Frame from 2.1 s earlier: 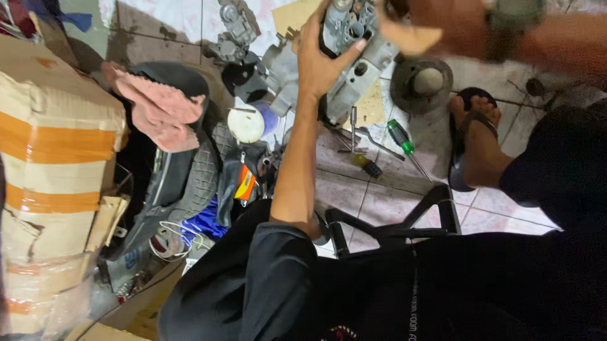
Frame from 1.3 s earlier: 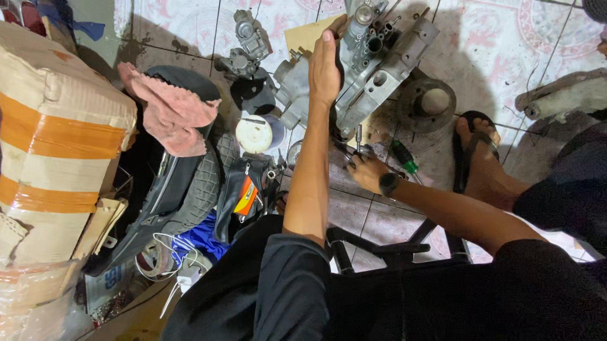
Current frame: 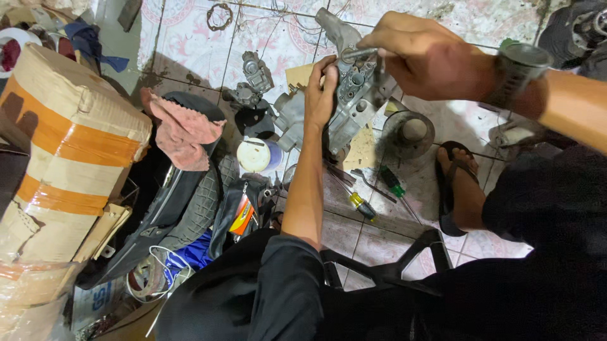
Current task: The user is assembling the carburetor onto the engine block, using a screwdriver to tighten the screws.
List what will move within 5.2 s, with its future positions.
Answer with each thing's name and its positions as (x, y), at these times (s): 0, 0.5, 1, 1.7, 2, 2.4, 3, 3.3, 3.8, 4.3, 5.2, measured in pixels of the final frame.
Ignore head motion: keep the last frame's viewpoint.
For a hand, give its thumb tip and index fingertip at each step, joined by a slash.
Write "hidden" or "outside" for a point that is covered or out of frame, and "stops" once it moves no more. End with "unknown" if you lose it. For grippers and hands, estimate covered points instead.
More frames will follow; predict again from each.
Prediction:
metal T-handle socket wrench: (362, 54) (350, 48) (349, 72) (365, 72) (364, 72) (362, 66) (362, 60) (361, 57) (360, 62) (362, 54) (363, 53)
left hand: (332, 68)/(335, 58) (346, 76)/(339, 57) (350, 81)/(338, 59) (353, 83)/(337, 59) (327, 70)/(334, 61) (335, 73)/(336, 60) (342, 74)/(337, 60) stops
right hand: (387, 49)/(364, 46) (368, 43)/(350, 42) (374, 64)/(352, 69) (388, 78)/(370, 79) (384, 87)/(372, 86) (372, 74)/(364, 68) (367, 72)/(361, 70) (375, 54)/(358, 58) (354, 74)/(362, 55) (372, 54)/(374, 58) (350, 71)/(361, 56)

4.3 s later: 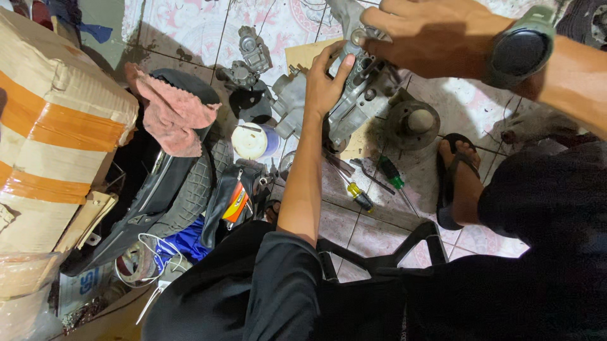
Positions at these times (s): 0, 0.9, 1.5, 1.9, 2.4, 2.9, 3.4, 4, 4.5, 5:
metal T-handle socket wrench: (376, 36) (376, 36) (376, 35) (371, 57) (373, 53) (374, 49) (373, 56) (372, 46) stops
right hand: (387, 37)/(390, 42) (361, 55)/(374, 38) (391, 46)/(380, 49) (361, 60)/(396, 48) (385, 46)/(366, 39) (381, 42)/(399, 41) (372, 54)/(416, 52) (361, 52)/(418, 57) (397, 41)/(364, 47) (387, 35)/(399, 45)

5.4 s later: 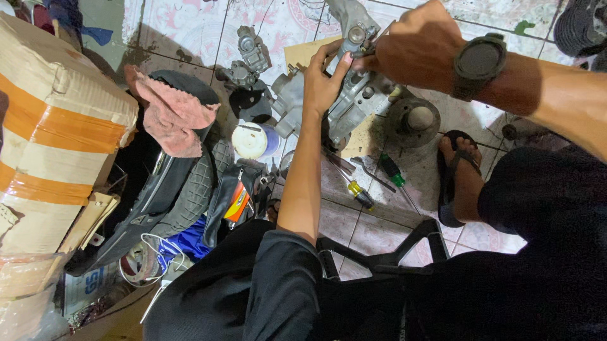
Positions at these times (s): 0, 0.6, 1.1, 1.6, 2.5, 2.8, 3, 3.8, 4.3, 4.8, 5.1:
silver carburetor: (355, 50) (355, 51) (356, 58) (355, 56) (353, 52) (353, 55) (354, 54) (354, 55) (343, 55) stops
left hand: (348, 56)/(344, 43) (348, 58)/(343, 43) (349, 57)/(344, 44) (350, 56)/(344, 43) (367, 65)/(343, 35) (367, 68)/(344, 34) (369, 68)/(346, 36) (348, 55)/(345, 37) stops
right hand: (352, 66)/(410, 60) (388, 48)/(358, 48) (379, 56)/(357, 48) (359, 57)/(378, 47) unknown

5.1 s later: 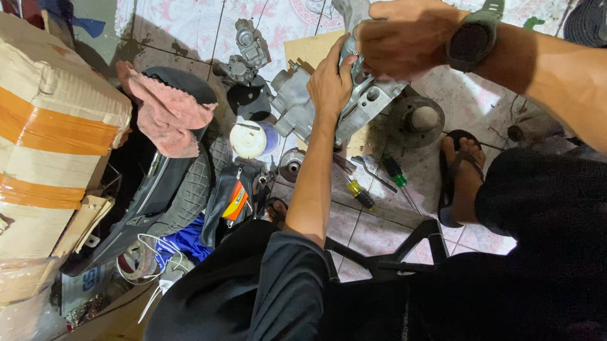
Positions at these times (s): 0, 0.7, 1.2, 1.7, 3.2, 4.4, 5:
metal T-handle socket wrench: hidden hidden hidden hidden (412, 20) (399, 30) (406, 93)
silver carburetor: (354, 51) (358, 50) (359, 49) (364, 48) (368, 52) (369, 51) (369, 57)
left hand: (351, 56)/(346, 37) (353, 57)/(347, 38) (354, 59)/(347, 40) (360, 58)/(346, 29) (386, 65)/(359, 33) (388, 64)/(360, 30) (379, 78)/(348, 28)
right hand: (367, 68)/(382, 58) (364, 52)/(391, 61) (384, 41)/(399, 64) (397, 26)/(407, 34) (405, 10)/(415, 10) (407, 20)/(401, 22) unknown

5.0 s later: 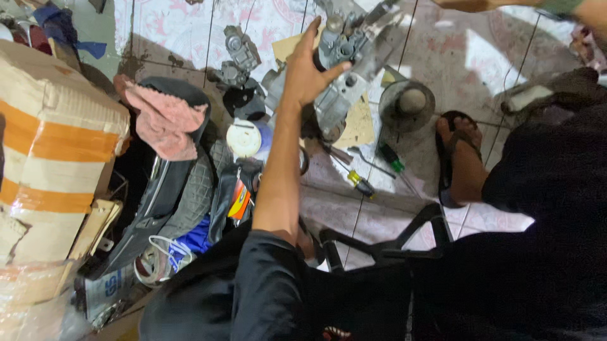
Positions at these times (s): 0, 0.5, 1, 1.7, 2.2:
metal T-handle socket wrench: (383, 74) (394, 131) (363, 135) (360, 133) (352, 139)
grey aluminium engine block: (340, 83) (320, 91) stops
left hand: (351, 62)/(317, 17) (291, 99)/(279, 76) (277, 140)/(275, 113) (222, 134)/(223, 121) (193, 139)/(192, 122)

